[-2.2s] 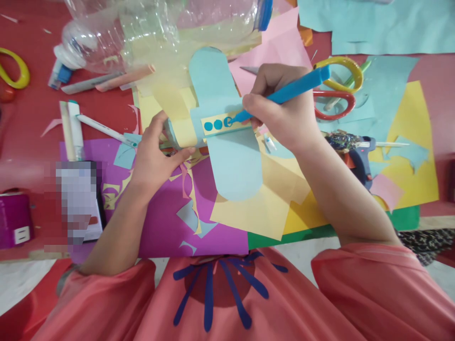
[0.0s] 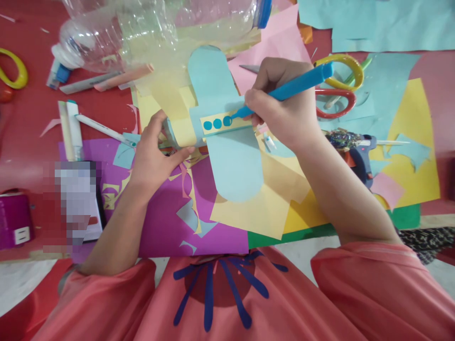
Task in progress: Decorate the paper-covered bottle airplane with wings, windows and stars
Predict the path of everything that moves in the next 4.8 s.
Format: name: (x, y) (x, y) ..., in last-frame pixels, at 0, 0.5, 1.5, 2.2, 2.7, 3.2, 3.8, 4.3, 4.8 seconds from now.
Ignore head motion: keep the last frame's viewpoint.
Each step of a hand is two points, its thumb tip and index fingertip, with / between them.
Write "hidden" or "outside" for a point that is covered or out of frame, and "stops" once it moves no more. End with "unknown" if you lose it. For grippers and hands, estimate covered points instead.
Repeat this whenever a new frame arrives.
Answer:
blue marker pen: (283, 93) (285, 91) (290, 91) (293, 88) (298, 82) (292, 88) (296, 83) (295, 87) (297, 82)
right hand: (244, 101)/(269, 108) (245, 102)/(267, 109) (253, 98)/(273, 105) (257, 103)/(278, 104) (258, 93)/(276, 98) (252, 97)/(272, 105) (257, 98)/(278, 102) (252, 98)/(273, 102) (260, 95)/(275, 103)

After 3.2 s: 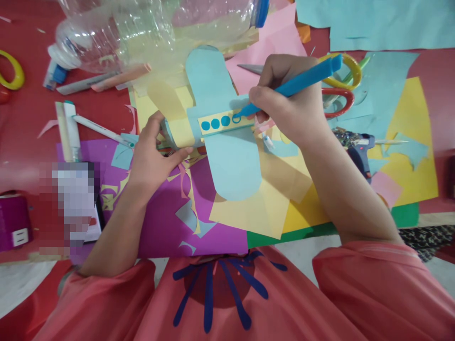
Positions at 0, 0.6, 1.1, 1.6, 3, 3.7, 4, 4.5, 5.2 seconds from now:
blue marker pen: (289, 88) (294, 83) (292, 87) (295, 82) (293, 85) (291, 87) (293, 84) (297, 82) (294, 88)
left hand: (198, 157)/(173, 114) (197, 155)/(174, 113) (199, 155)/(175, 115) (195, 155)/(172, 112) (196, 156)/(173, 113) (199, 155)/(175, 114) (197, 156)/(174, 114) (186, 151)/(166, 112) (181, 151)/(165, 112)
right hand: (250, 97)/(270, 105) (255, 98)/(275, 102) (250, 98)/(271, 102) (258, 95)/(272, 103) (255, 98)/(272, 104) (252, 103)/(274, 107) (255, 100)/(274, 106) (254, 82)/(261, 95) (245, 100)/(268, 103)

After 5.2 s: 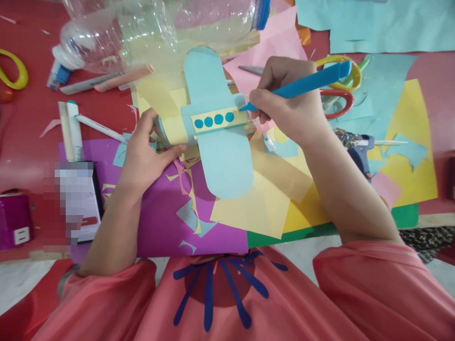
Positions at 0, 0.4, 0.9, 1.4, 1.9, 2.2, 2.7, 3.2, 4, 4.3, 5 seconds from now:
blue marker pen: (294, 89) (290, 94) (298, 85) (293, 92) (298, 86) (295, 90) (298, 86) (294, 91) (328, 65) (384, 70) (279, 141)
right hand: (246, 101)/(268, 104) (247, 109)/(265, 110) (256, 103)/(273, 105) (247, 106)/(264, 108) (256, 102)/(273, 106) (253, 104)/(269, 107) (255, 103)/(270, 107) (249, 108)/(268, 111) (268, 84)/(292, 90) (308, 65)/(316, 80) (253, 134)/(255, 132)

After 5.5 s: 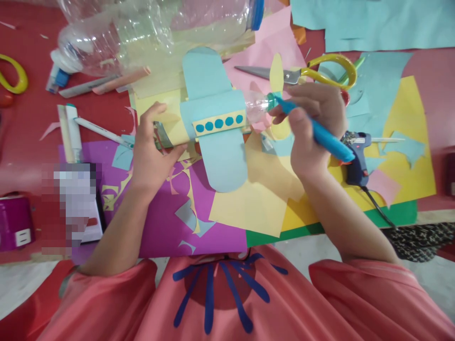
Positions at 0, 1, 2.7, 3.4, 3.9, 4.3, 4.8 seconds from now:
blue marker pen: (314, 130) (269, 166) (283, 165) (242, 164) (238, 167) (239, 166) (251, 163)
paper-covered bottle airplane: (214, 116) (213, 108) (222, 123) stops
left hand: (182, 150)/(164, 109) (212, 153)/(209, 131) (224, 181)/(220, 153) stops
right hand: (288, 117)/(279, 105) (248, 169)/(237, 146) (269, 159)/(251, 159) (220, 166)/(225, 168) (218, 168)/(220, 170) (221, 167)/(223, 171) (233, 162)/(243, 170)

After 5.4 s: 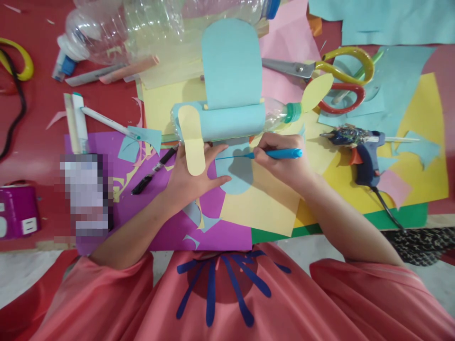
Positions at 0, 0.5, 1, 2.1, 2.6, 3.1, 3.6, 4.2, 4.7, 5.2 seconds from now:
blue marker pen: (273, 154) (280, 153) (288, 160) (284, 164) (277, 172) (264, 188) (255, 199) (278, 165) (263, 155) (261, 154)
right hand: (256, 152)/(270, 159) (263, 150)/(277, 159) (263, 155)/(266, 153) (265, 160)/(268, 162) (259, 167)/(264, 174) (247, 181)/(249, 188) (240, 194)/(241, 201) (253, 162)/(255, 164) (249, 158)/(242, 150) (248, 156)/(239, 150)

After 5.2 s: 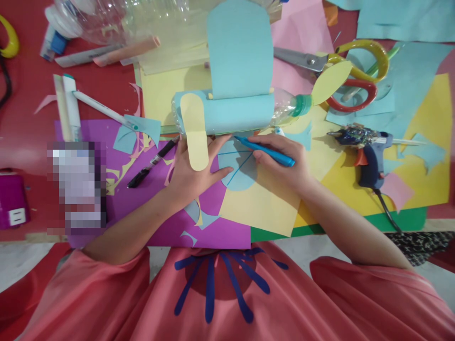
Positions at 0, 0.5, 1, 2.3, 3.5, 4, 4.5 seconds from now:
blue marker pen: (265, 151) (264, 154) (264, 158) (261, 184) (268, 153) (277, 160) (285, 164)
left hand: (226, 165)/(229, 137) (226, 166)/(228, 137) (225, 163)/(229, 137) (220, 159)/(227, 137) stops
right hand: (251, 153)/(243, 145) (251, 156)/(241, 150) (251, 159)/(240, 155) (245, 188)/(236, 189) (253, 154)/(245, 150) (264, 158)/(256, 164) (273, 165)/(270, 174)

